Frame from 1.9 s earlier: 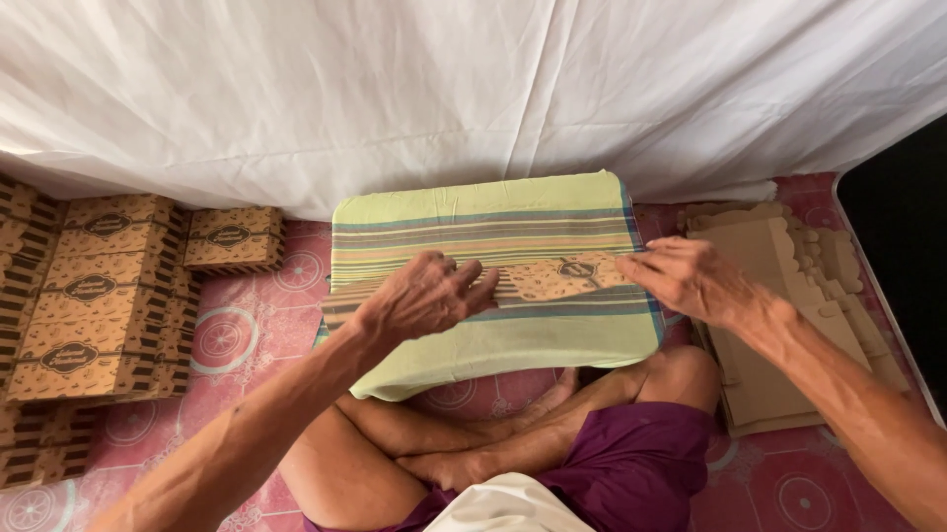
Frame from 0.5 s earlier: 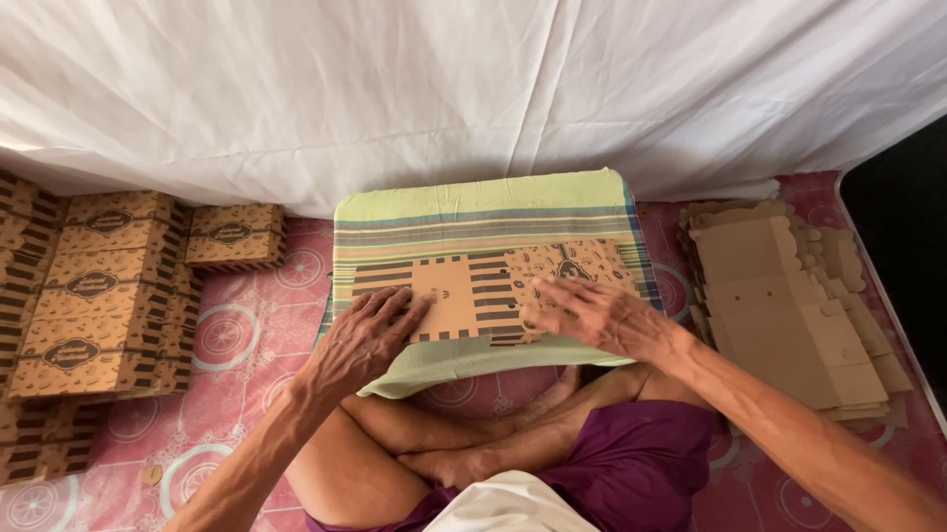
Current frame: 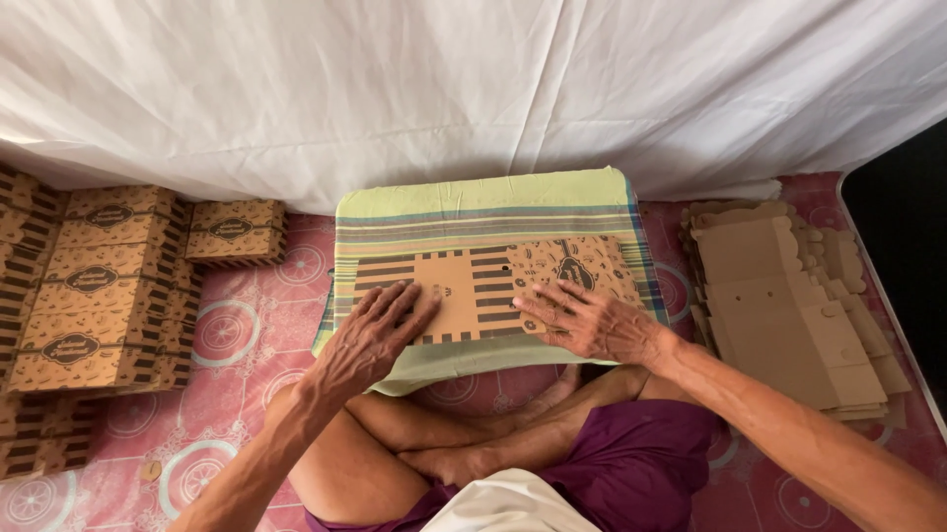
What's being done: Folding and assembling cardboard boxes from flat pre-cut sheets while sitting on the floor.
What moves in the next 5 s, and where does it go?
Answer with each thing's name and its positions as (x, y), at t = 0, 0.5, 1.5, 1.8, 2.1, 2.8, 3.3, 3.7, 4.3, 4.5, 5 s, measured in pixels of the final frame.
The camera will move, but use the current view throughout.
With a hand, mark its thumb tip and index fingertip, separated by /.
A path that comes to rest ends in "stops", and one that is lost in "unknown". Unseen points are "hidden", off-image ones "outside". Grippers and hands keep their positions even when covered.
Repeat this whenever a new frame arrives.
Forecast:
left hand: (408, 327)/(439, 297) (441, 361)/(445, 302) (449, 328)/(442, 285) (524, 295)/(520, 256) (540, 286)/(532, 244) (397, 295)/(377, 252) (399, 292)/(378, 250) (400, 292)/(379, 252) (399, 294)/(379, 253) (405, 290)/(385, 252) (521, 277)/(516, 237)
right hand: (547, 332)/(528, 323) (544, 343)/(522, 331) (546, 279)/(547, 236) (549, 275)/(542, 237) (559, 271)/(550, 234) (544, 276)/(556, 234) (490, 319)/(486, 282) (612, 315)/(612, 279) (518, 275)/(519, 239) (523, 270)/(520, 237) (551, 270)/(532, 241)

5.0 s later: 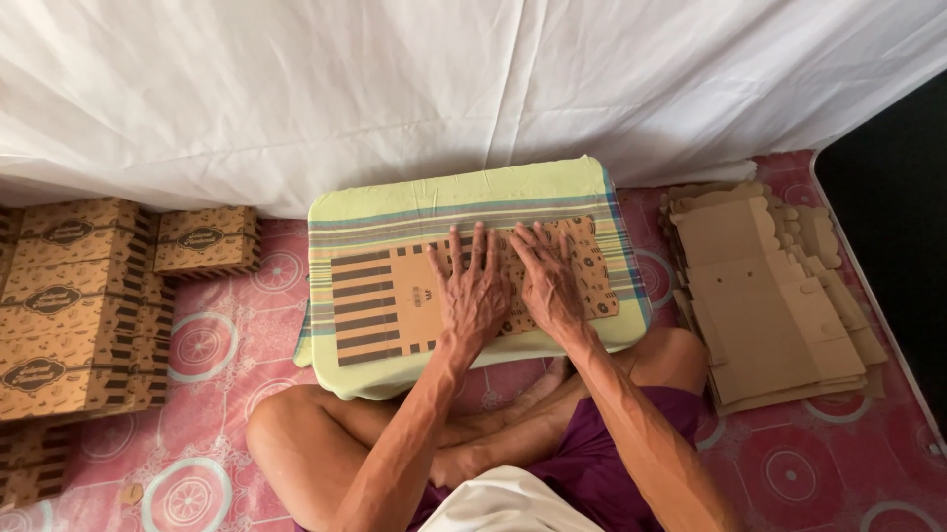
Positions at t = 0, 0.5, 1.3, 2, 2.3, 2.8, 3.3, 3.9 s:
left hand: (500, 273)/(493, 233) (517, 339)/(522, 293) (507, 270)/(505, 232) (353, 293)/(334, 258) (451, 305)/(433, 266) (474, 330)/(469, 280) (349, 356)/(328, 310) (530, 273)/(537, 232)
right hand: (531, 263)/(509, 236) (529, 263)/(512, 233) (527, 272)/(508, 234) (530, 266)/(545, 225) stops

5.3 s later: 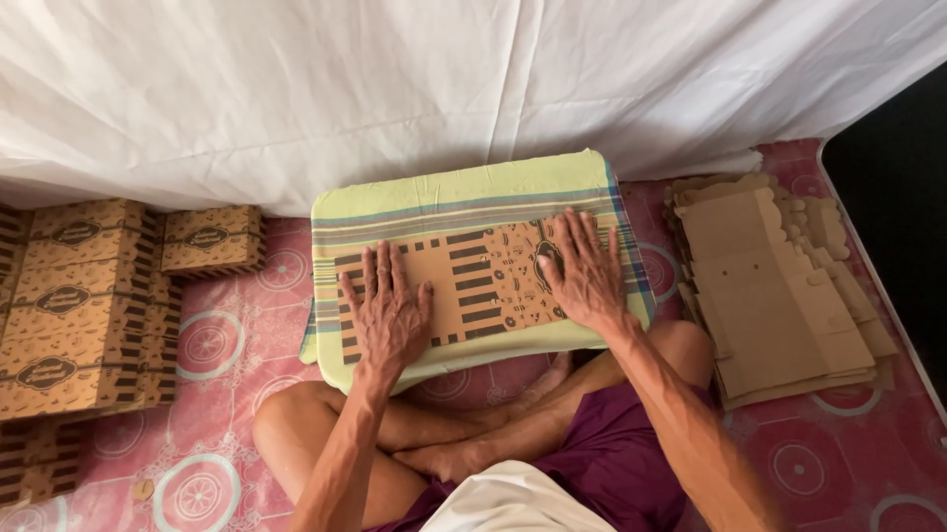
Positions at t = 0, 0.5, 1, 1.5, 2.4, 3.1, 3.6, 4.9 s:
left hand: (427, 284)/(394, 247) (421, 285)/(387, 248) (422, 286)/(388, 249) (421, 285)/(388, 250) (422, 287)/(390, 250) (422, 280)/(397, 244) (484, 293)/(467, 256) (420, 284)/(405, 248)
right hand: (543, 256)/(559, 220) (600, 314)/(588, 274) (602, 306)/(592, 285) (581, 247)/(575, 230) (606, 341)/(602, 313) (588, 219)/(588, 232) (585, 236)/(591, 234) (485, 275)/(492, 241)

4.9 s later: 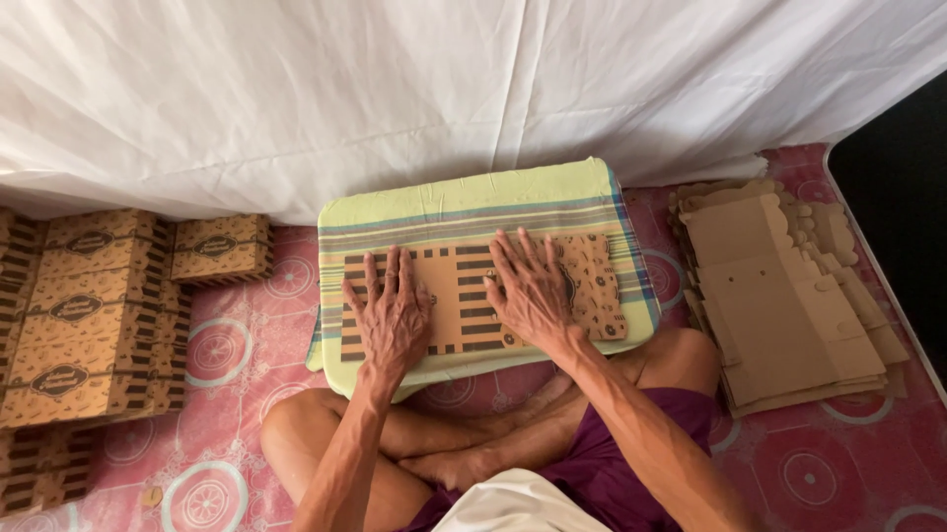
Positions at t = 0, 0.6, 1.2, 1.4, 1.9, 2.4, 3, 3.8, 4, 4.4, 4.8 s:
left hand: (421, 287)/(405, 252) (414, 290)/(400, 250) (403, 289)/(375, 253) (464, 287)/(445, 247) (571, 360)/(529, 312) (537, 284)/(518, 239) (381, 299)/(354, 259) (496, 283)/(481, 242) (439, 281)/(426, 243) (352, 297)/(334, 257) (513, 329)/(495, 285)
right hand: (485, 278)/(492, 244) (598, 259)/(594, 232) (530, 291)/(536, 248) (535, 287)/(532, 248) (545, 290)/(539, 248) (542, 287)/(534, 250) (545, 290)/(544, 249) (553, 286)/(547, 248) (556, 285)/(550, 245) (552, 291)/(556, 247) (553, 293)/(558, 248)

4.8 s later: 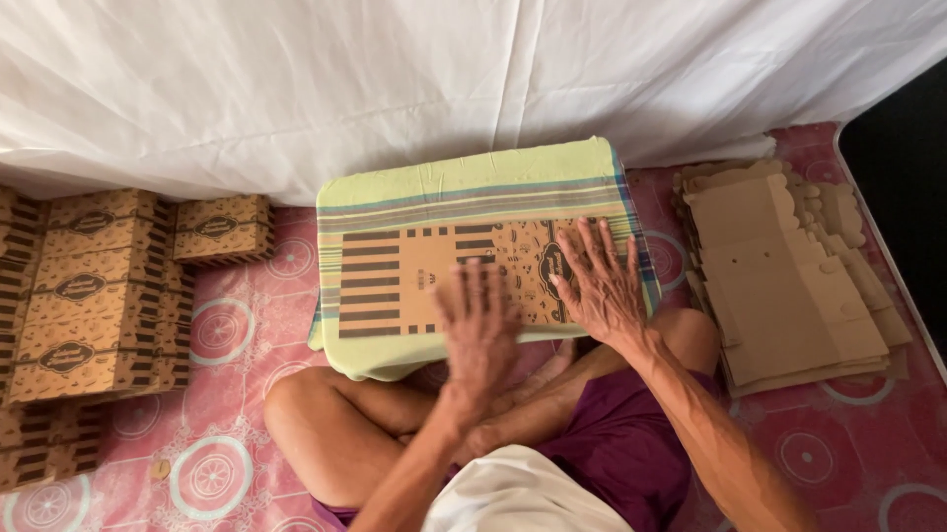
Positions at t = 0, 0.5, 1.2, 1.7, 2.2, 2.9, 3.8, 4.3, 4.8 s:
left hand: (514, 314)/(497, 270) (431, 318)/(413, 274) (465, 275)/(442, 230) (459, 271)/(447, 232) (460, 271)/(447, 230) (458, 271)/(446, 232) (410, 217)/(374, 187) (349, 239)/(317, 199) (416, 263)/(393, 227)
right hand: (554, 279)/(560, 233) (557, 276)/(561, 230) (556, 278)/(559, 234) (478, 304)/(479, 268) (624, 295)/(620, 261) (527, 262)/(534, 223) (542, 258)/(540, 221) (539, 257)/(537, 221) (452, 273)/(452, 232)

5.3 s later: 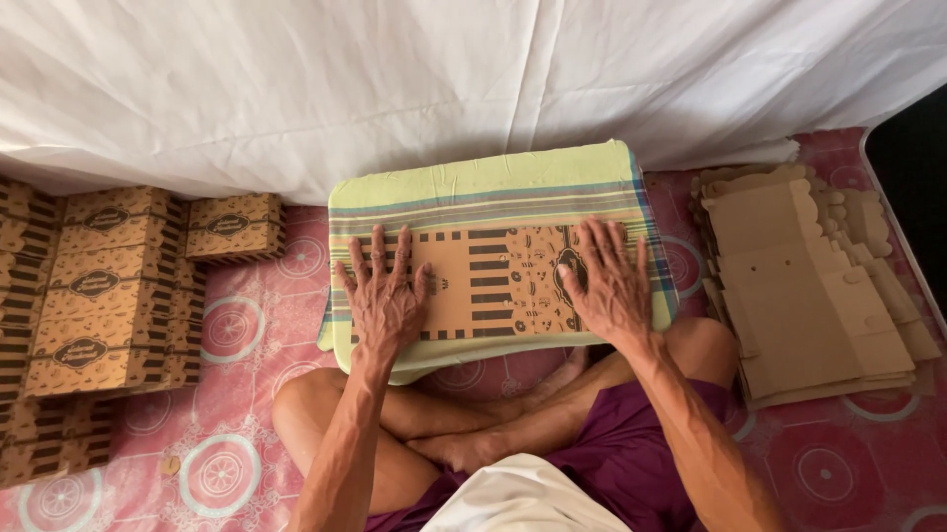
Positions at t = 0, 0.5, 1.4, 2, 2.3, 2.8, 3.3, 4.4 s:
printed brown cardboard box sheet: (488, 284) (489, 279) (498, 284) (476, 273) (469, 283) (472, 288) (472, 261) (480, 278)
left hand: (428, 264)/(407, 228) (413, 319)/(390, 272) (389, 326)/(393, 308) (354, 269)/(353, 265) (353, 295)/(346, 289) (370, 352)/(355, 334) (406, 334)/(386, 312) (439, 262)/(440, 246)
right hand: (564, 267)/(583, 226) (590, 336)/(595, 265) (641, 302)/(632, 291) (584, 153)/(606, 106) (512, 301)/(503, 270) (503, 335)/(492, 317) (506, 314)/(492, 288) (516, 322)/(534, 289)

